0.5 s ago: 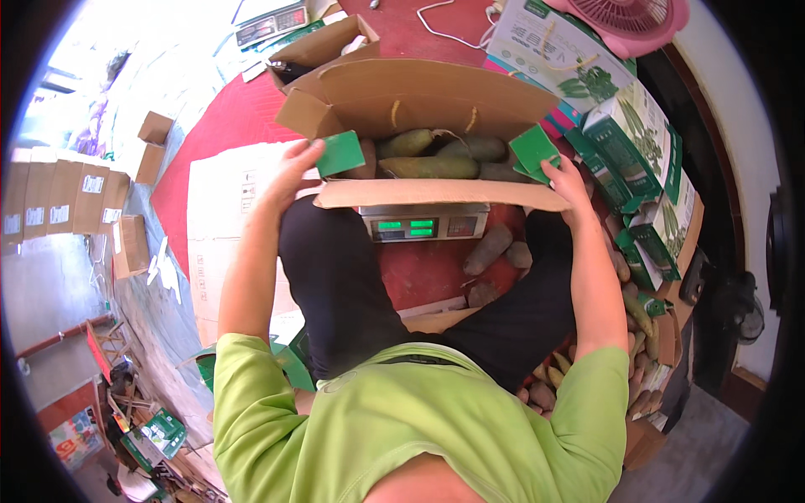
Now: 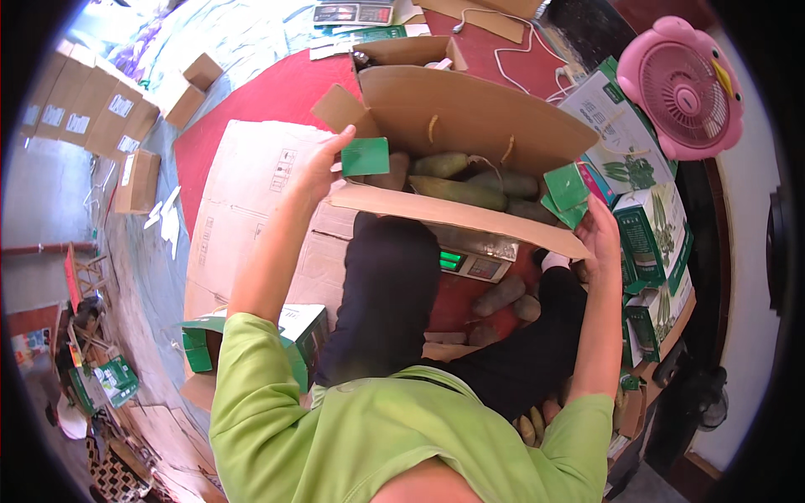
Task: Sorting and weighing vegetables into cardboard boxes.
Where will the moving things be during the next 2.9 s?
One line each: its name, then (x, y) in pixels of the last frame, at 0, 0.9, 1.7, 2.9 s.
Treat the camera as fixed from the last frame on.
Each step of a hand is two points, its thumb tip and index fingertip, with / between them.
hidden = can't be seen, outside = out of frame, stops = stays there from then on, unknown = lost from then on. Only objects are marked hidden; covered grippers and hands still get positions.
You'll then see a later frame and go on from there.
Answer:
open green cardboard box of vegetables: (459, 170) (245, 295) (229, 272) hidden
left hand: (351, 127)/(357, 140) (189, 292)/(190, 280) (161, 247)/(163, 248) (458, 236)/(457, 224)
right hand: (594, 197)/(583, 189) (301, 293)/(299, 271) (436, 173)/(435, 156) (647, 294)/(643, 294)

